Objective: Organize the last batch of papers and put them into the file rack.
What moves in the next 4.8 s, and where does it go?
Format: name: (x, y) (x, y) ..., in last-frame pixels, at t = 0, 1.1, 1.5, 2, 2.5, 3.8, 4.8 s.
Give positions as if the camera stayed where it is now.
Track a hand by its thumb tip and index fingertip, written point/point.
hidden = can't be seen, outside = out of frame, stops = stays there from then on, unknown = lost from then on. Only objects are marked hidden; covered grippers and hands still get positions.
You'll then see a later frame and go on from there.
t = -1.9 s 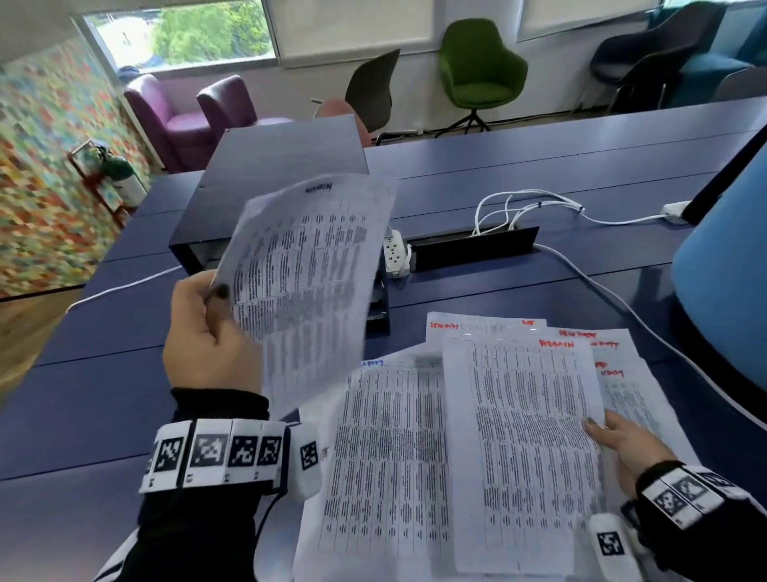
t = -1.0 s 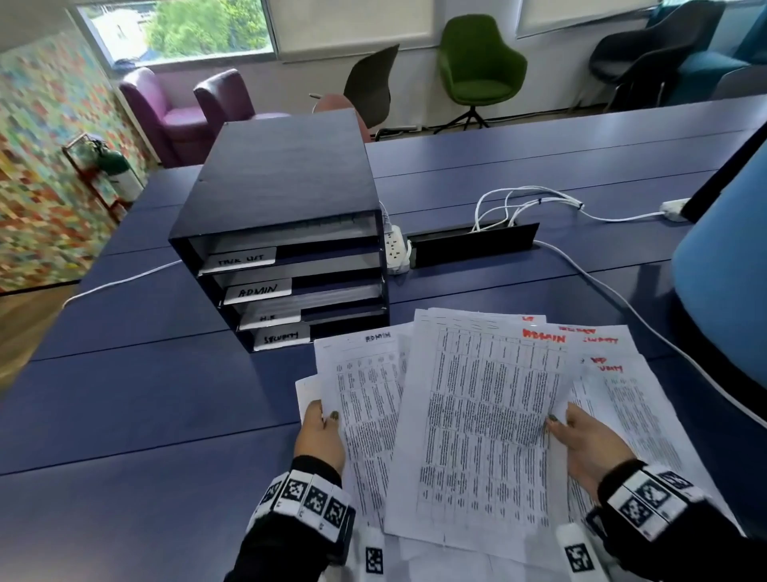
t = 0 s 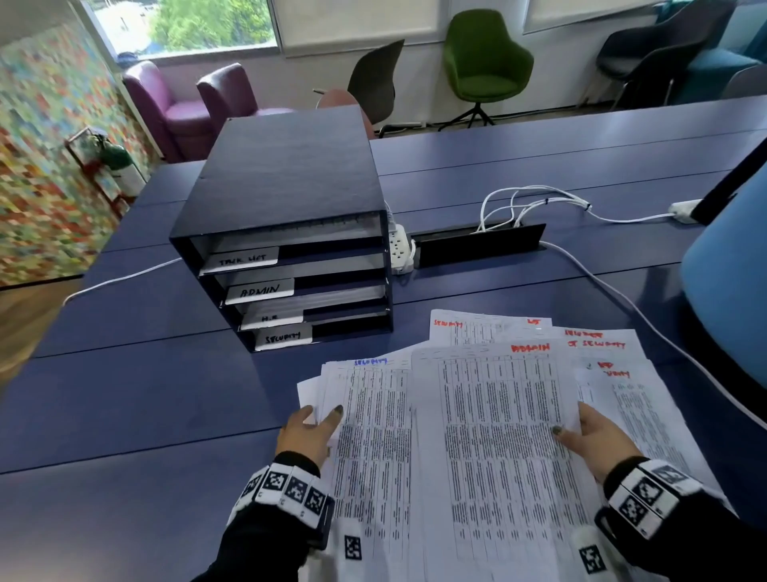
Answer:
bunch of printed sheets headed ADMIN in red: (503, 458) (504, 460) (503, 459) (505, 460) (508, 457) (572, 444) (554, 452)
printed sheets headed SECURITY in blue: (369, 456) (385, 463) (384, 463) (374, 464) (374, 464) hidden hidden
printed sheet headed SECURITY in red: hidden hidden (349, 391) (359, 335) (317, 302) (374, 488) (374, 488)
printed sheet marked H.R.: hidden (330, 392) (312, 395) (315, 336) (216, 239) (431, 311) (459, 356)
left hand: (339, 406)/(315, 406) (365, 417)/(362, 417) (336, 418)/(326, 420) (314, 381)/(322, 390) (243, 302)/(232, 303) (340, 353)/(367, 347) (376, 449)/(359, 469)
right hand: (548, 428)/(546, 407) (555, 430)/(548, 408) (544, 424)/(547, 406) (555, 431)/(549, 410) (543, 421)/(547, 407) (614, 439)/(603, 421) (608, 443)/(592, 422)

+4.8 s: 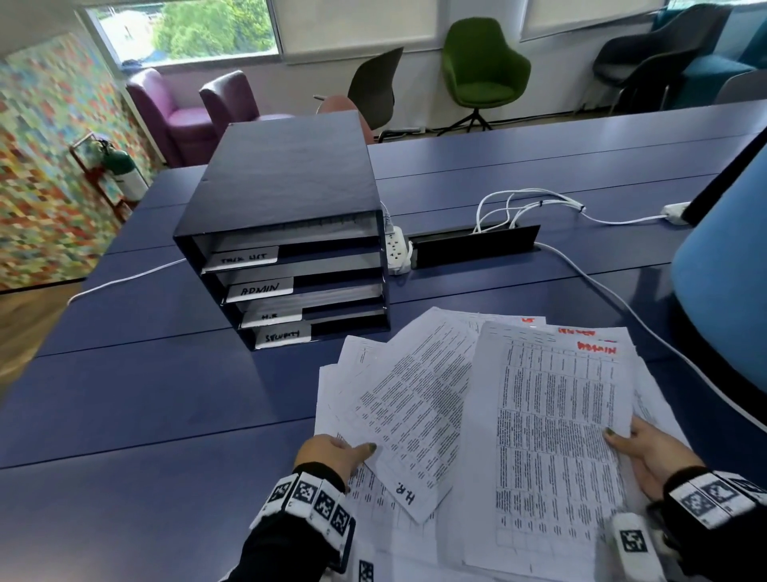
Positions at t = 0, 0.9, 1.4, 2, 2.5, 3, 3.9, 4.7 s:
bunch of printed sheets headed ADMIN in red: (548, 446) (398, 417) (307, 367) (300, 323) (295, 297) hidden hidden hidden
printed sheet marked H.R.: (413, 408) (413, 408) (413, 408) (413, 408) (413, 408) (413, 408) (468, 383) (388, 400)
left hand: (373, 443)/(356, 462) (313, 409)/(327, 414) (237, 361)/(243, 368) (235, 335)/(248, 336) (235, 333)/(240, 332) (266, 296)/(256, 287) (355, 408)/(337, 439) (312, 383)/(330, 360)
right hand: (600, 438)/(584, 417) (456, 386)/(450, 380) (372, 375)/(363, 371) (363, 341)/(358, 346) (367, 353)/(369, 347) (488, 441)/(507, 428) (491, 446)/(493, 446) (453, 432)/(458, 454)

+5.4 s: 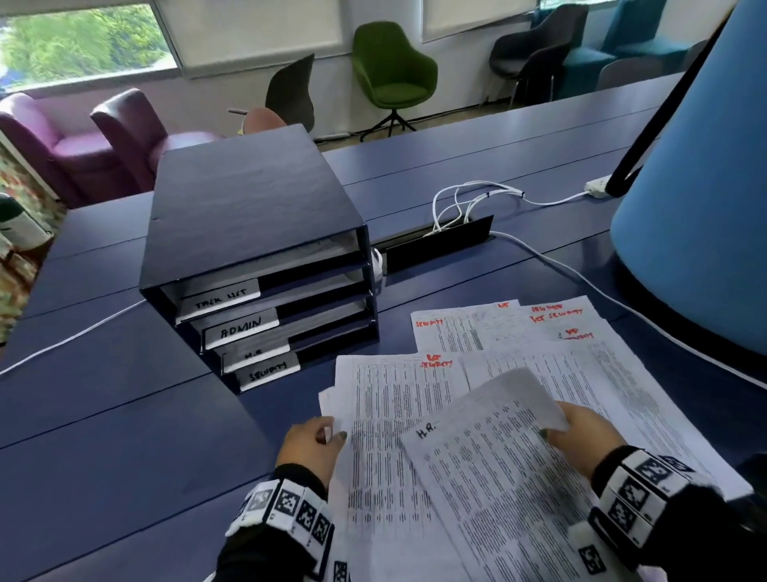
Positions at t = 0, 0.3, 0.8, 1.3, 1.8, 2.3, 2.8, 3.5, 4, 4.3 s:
printed sheets headed SECURITY in blue: hidden hidden (393, 406) (393, 406) (393, 406) (393, 406) hidden hidden (278, 209) (228, 176)
printed sheet headed SECURITY in red: (389, 450) (407, 451) (438, 431) (423, 441) (427, 451) (433, 455) (410, 449) (373, 414) (337, 311) (337, 289)
printed sheet marked H.R.: (503, 480) (539, 471) (523, 461) (521, 460) (522, 459) (524, 457) (525, 455) (521, 451) (483, 424) (447, 473)
left hand: (343, 430)/(335, 418) (361, 456)/(334, 431) (409, 462)/(426, 445) (396, 458)/(412, 443) (400, 443)/(401, 422) (401, 443)/(411, 449) (337, 435)/(337, 433) (310, 414)/(309, 401) (236, 316)/(239, 299) (239, 315)/(231, 284)
right hand: (542, 430)/(541, 417) (577, 431)/(578, 425) (557, 416)/(554, 410) (554, 419)/(551, 408) (554, 418)/(550, 409) (553, 418)/(551, 410) (554, 417)/(551, 410) (556, 396)/(545, 389) (539, 366)/(529, 353) (492, 398)/(484, 385)

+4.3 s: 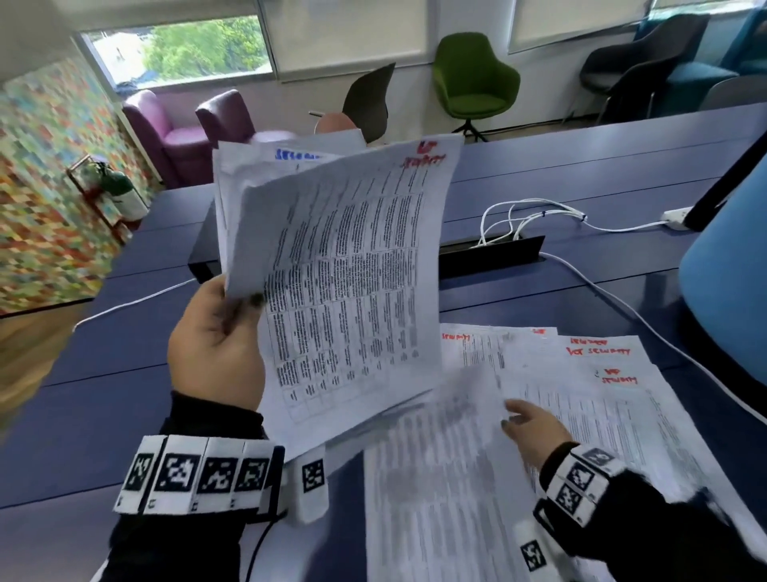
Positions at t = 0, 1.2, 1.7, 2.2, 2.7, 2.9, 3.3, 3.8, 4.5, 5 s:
printed sheet headed SECURITY in red: (342, 288) (425, 448) (404, 447) hidden hidden hidden hidden hidden hidden hidden
printed sheet marked H.R.: (443, 492) (349, 417) stops
printed sheets marked I.T. in a corner: (587, 420) (637, 432) (543, 438) (454, 444) (448, 444) (449, 447) (445, 440) (437, 408) hidden hidden
printed sheet marked SECURITY and I.T.: (653, 426) (653, 426) (653, 426) (653, 426) (653, 426) (636, 435) (675, 450) (709, 409) (506, 430) (478, 435)
printed sheet headed SECURITY in large red letters: (602, 355) (602, 355) (602, 355) (602, 355) (602, 355) (602, 355) (602, 355) (602, 355) (602, 355) (591, 443)
left hand: (254, 299)/(252, 269) (362, 430)/(360, 409) (370, 432)/(371, 409) (388, 411)/(377, 404) (381, 427)/(383, 412) (380, 429)/(384, 413) (375, 419)/(375, 399) (381, 389)/(382, 365) (400, 391)/(410, 400) (389, 413)/(389, 399)
right hand: (506, 427)/(501, 412) (670, 370)/(666, 360) (581, 393)/(571, 376) (511, 417)/(501, 398) (645, 431)/(669, 412) (650, 451)/(686, 438) (693, 441)/(695, 437) (680, 389)/(672, 376) (541, 428)/(536, 415) (649, 432)/(669, 417)

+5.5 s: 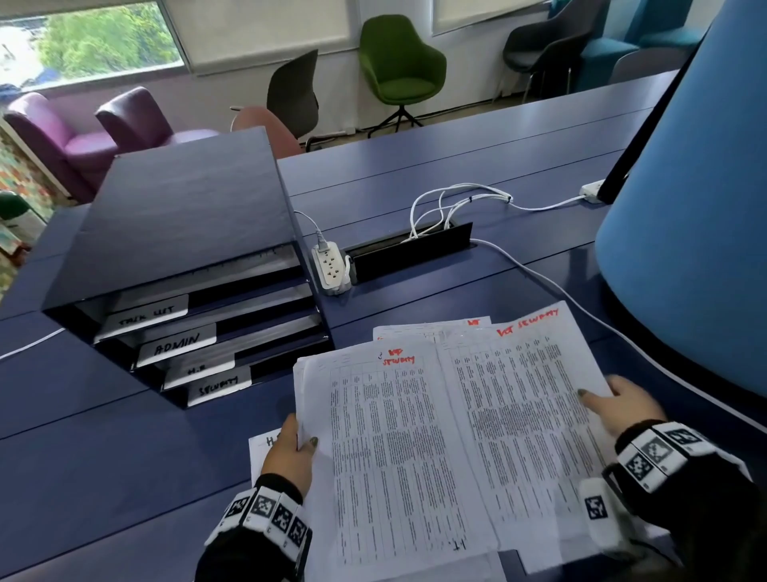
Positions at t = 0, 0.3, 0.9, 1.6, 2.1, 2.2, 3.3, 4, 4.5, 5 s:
printed sheet headed SECURITY in large red letters: (533, 420) (536, 367) (413, 462) (405, 458) (400, 450) (388, 437) (237, 300) (383, 496) stops
printed sheet headed ADMIN in red: hidden hidden (561, 418) (550, 434) (551, 437) (552, 440) (395, 523) hidden hidden hidden
printed sheet headed SECURITY in red: (523, 327) (523, 327) (523, 327) (523, 327) (523, 327) (523, 327) (523, 327) (545, 418) (546, 415) (528, 415)
left hand: (311, 437)/(310, 415) (301, 437)/(300, 418) (331, 432)/(331, 426) (333, 431)/(332, 429) (324, 426)/(327, 407) (312, 414)/(315, 395) (139, 332)/(111, 307) (302, 467)/(297, 449) (311, 477)/(299, 449) (305, 480)/(300, 453)
right hand: (581, 393)/(586, 393) (624, 330)/(612, 321) (478, 434)/(470, 412) (579, 426)/(618, 396) (576, 432)/(622, 412) (581, 431)/(630, 420) (473, 450)/(466, 445) (580, 447)/(617, 415) (613, 428)/(618, 414) (582, 426)/(594, 409)

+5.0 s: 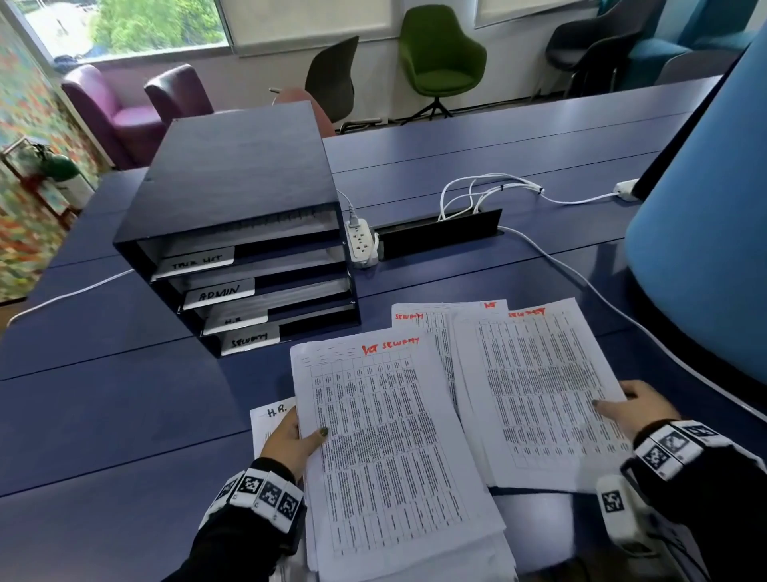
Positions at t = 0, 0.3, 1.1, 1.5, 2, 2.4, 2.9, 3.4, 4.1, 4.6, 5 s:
printed sheet headed SECURITY in red: (542, 394) (543, 378) (397, 445) (392, 446) (391, 425) (403, 444) (393, 430) (377, 451) (379, 447) (368, 431) (338, 463)
printed sheet headed ADMIN in black: hidden hidden (542, 381) (528, 390) (528, 392) (525, 347) (471, 289) hidden hidden hidden hidden
printed sheet with red SECURITY and corner scribble: (439, 336) (439, 336) (439, 336) (439, 336) (439, 336) (439, 336) (457, 353) (469, 364) (485, 334) (485, 326) (412, 399)
left hand: (325, 428)/(321, 405) (325, 432)/(319, 406) (322, 404)/(321, 403) (328, 427)/(315, 404) (330, 439)/(335, 435) (346, 429)/(338, 434) (325, 404)/(301, 393) (313, 442)/(291, 408) (312, 434)/(297, 405) (306, 423)/(288, 395) (309, 429)/(295, 400)
right hand: (594, 408)/(608, 394) (622, 380)/(621, 372) (461, 430)/(458, 396) (558, 390)/(590, 370) (564, 409)/(588, 398) (582, 353)/(573, 340) (502, 378)/(493, 360) (513, 393)/(530, 397) (558, 346)/(554, 334) (561, 332)/(553, 320) (486, 375)/(469, 366)

